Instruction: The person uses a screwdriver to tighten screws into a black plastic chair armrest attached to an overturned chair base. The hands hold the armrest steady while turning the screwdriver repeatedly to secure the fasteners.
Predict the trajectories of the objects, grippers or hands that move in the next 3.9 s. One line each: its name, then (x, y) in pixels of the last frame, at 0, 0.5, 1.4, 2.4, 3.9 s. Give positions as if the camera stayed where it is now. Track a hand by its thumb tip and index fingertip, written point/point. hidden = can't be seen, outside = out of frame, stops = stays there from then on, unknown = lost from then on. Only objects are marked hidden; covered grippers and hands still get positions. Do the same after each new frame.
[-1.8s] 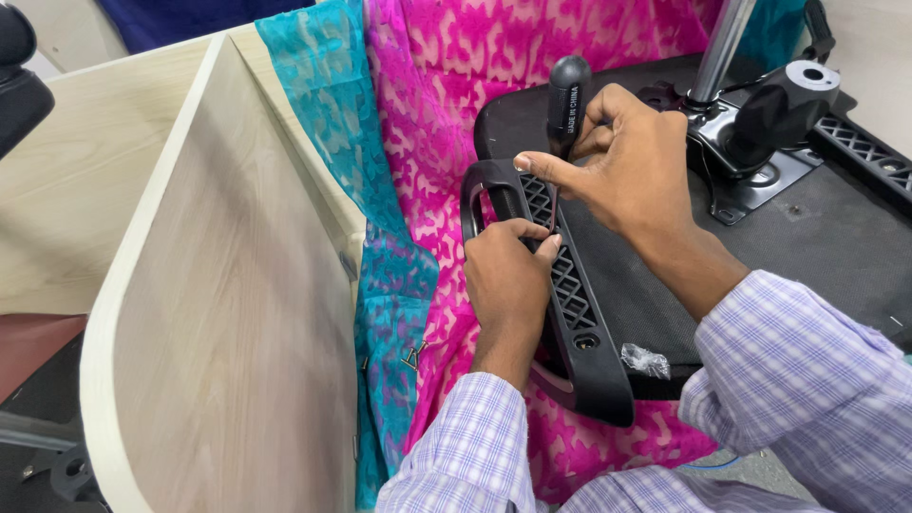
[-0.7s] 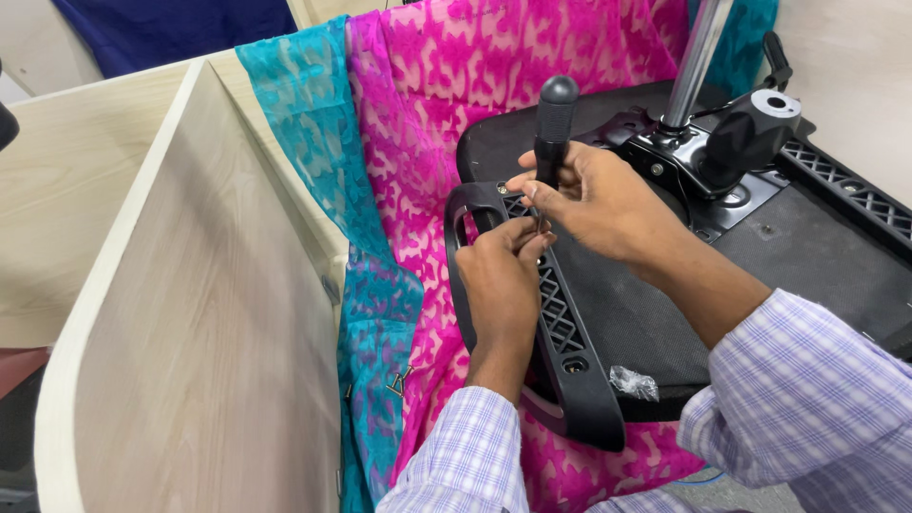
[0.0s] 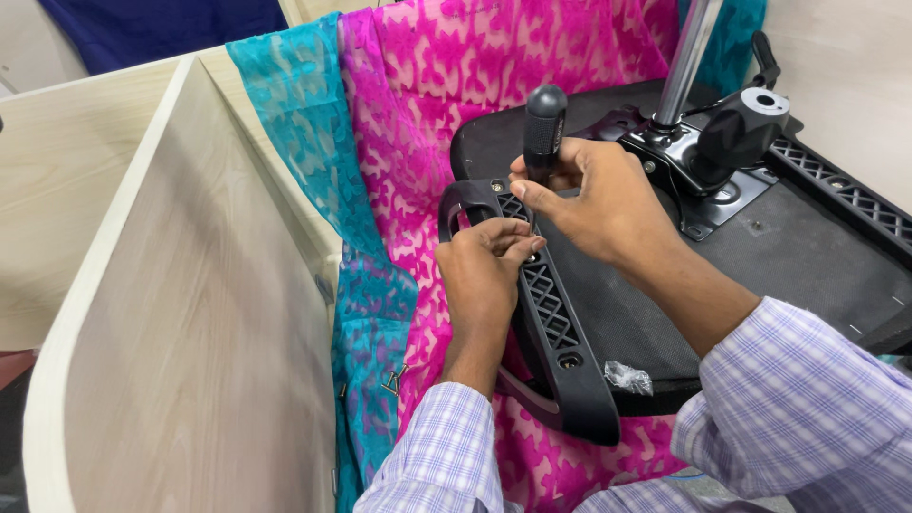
black-handled screwdriver: (540, 160) (530, 157) (550, 157) (552, 142) (535, 143)
left hand: (535, 238)/(524, 226) (538, 237)/(531, 222) (550, 230)/(540, 215) (544, 217)/(529, 204) (545, 224)/(536, 209)
right hand: (520, 194)/(524, 178) (516, 189)/(517, 173) (525, 185)/(532, 162) (532, 165)/(537, 153) (531, 166)/(523, 149)

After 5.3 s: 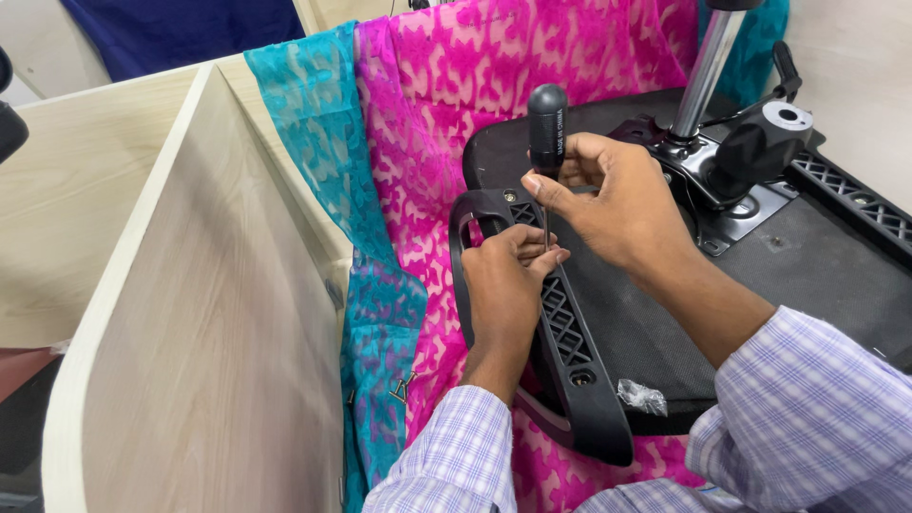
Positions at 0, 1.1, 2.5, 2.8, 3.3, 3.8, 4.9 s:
black-handled screwdriver: (547, 160) (604, 233) stops
left hand: (562, 251)/(550, 239) (551, 265)/(542, 258) (541, 265)/(545, 251) (557, 262)/(537, 253) (549, 259)/(542, 264) (553, 270)/(559, 253) (565, 264)/(537, 256)
right hand: (532, 184)/(538, 173) (597, 239)/(607, 217) (594, 246)/(604, 225) (593, 247)/(603, 226) (594, 246)/(607, 230) stops

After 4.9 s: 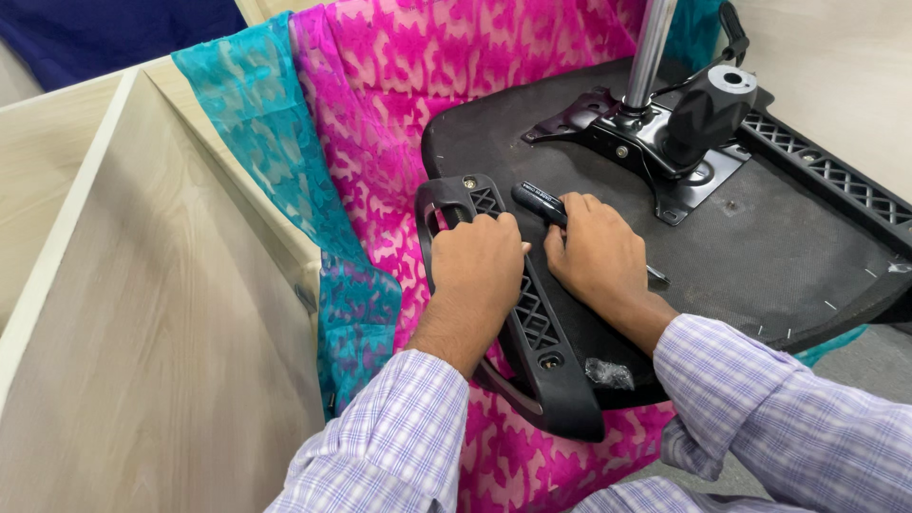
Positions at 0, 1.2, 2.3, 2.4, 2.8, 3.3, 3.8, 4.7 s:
black-handled screwdriver: (556, 214) (556, 214) (552, 220) (554, 222) (526, 255) (456, 352) (422, 334) (518, 92)
silver metal screw: hidden hidden (499, 259) (501, 259) (482, 272) (420, 407) hidden hidden
left hand: (526, 248)/(498, 243) (503, 256)/(498, 260) (503, 268)/(481, 272) (505, 274)/(476, 273) (469, 267)/(465, 276) (418, 402)/(416, 396) (383, 391)/(377, 379) (479, 188)/(478, 162)
right hand: (553, 230)/(565, 215) (554, 227)/(565, 211) (539, 243)/(552, 240) (540, 244)/(551, 236) (507, 276)/(523, 257) (431, 367)/(439, 368) (405, 357)/(408, 361) (506, 76)/(513, 56)

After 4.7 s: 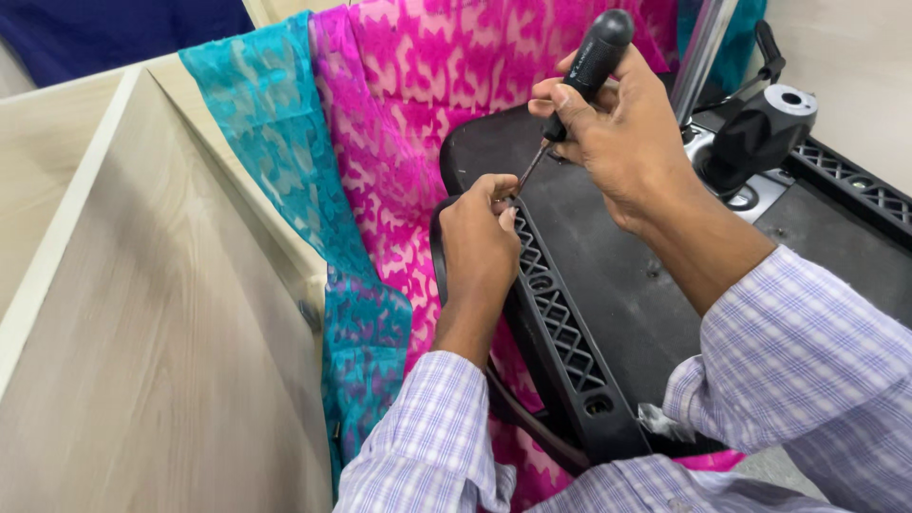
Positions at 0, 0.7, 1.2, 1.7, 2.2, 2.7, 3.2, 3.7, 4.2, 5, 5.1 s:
black-handled screwdriver: (567, 108) (522, 107) (519, 103) (507, 107) (503, 106) (512, 112) (513, 98) (522, 102) (500, 101) (509, 87) (505, 88)
left hand: (511, 208)/(511, 181) (506, 188)/(500, 176) (507, 179)/(501, 169) (495, 180)/(497, 162) (496, 176)/(499, 165) (494, 176)/(496, 170) (494, 172)/(496, 163) (496, 172)/(497, 163) (495, 166)/(505, 164) (496, 167)/(510, 171) (497, 169)/(511, 175)
right hand: (556, 91)/(564, 69) (498, 102)/(536, 90) (493, 57)/(521, 54) (475, 62)/(512, 54) (465, 65)/(496, 54) outside/(517, 54) outside/(528, 44) outside/(540, 42) outside/(514, 44) outside/(527, 34) outside/(512, 40)

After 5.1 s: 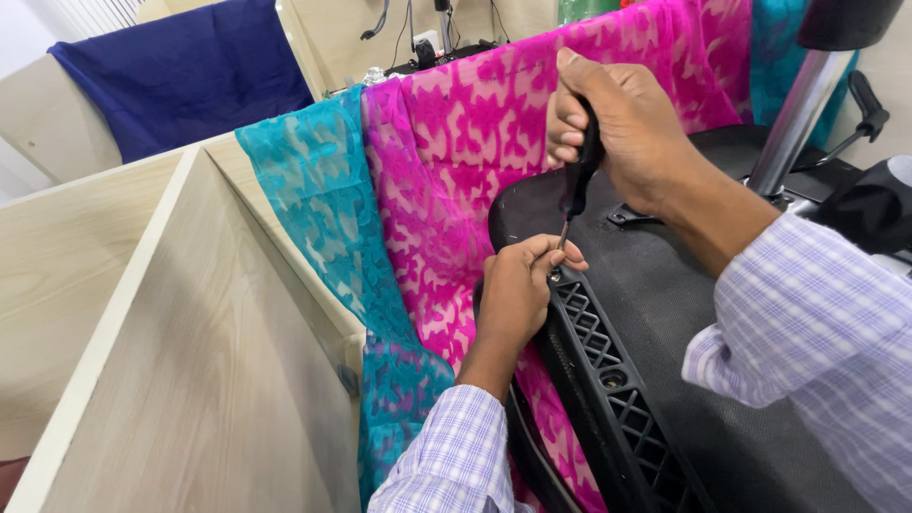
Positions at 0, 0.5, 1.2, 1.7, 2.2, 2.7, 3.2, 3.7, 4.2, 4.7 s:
black-handled screwdriver: (579, 174) (572, 187) (567, 181) (567, 194) (564, 186) (561, 167) (571, 173) (573, 144) (591, 171) (551, 197)
right hand: (569, 55)/(588, 124) (560, 65)/(620, 110) (554, 62)/(578, 127) (547, 75)/(598, 126) (552, 66)/(585, 125) (553, 46)/(541, 110) (572, 50)/(612, 101) (551, 85)/(548, 129) (632, 30)/(629, 109) (527, 90)/(522, 127)

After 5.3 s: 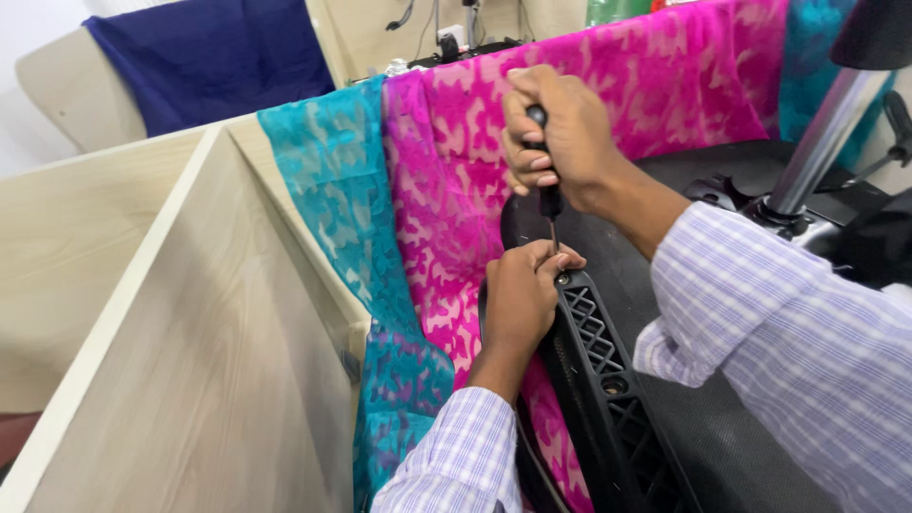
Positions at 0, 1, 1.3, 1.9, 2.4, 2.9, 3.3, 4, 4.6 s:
black-handled screwdriver: (549, 188) (580, 180) (549, 190) (564, 185) (563, 186) (562, 187) (564, 190) (550, 191) (572, 187)
right hand: (521, 70)/(542, 136) (624, 43)/(612, 115) (554, 63)/(565, 134) (554, 80)/(548, 128) (549, 79)/(559, 132) (546, 72)/(559, 128) (556, 74)/(561, 133) (541, 79)/(538, 137) (570, 68)/(582, 122)

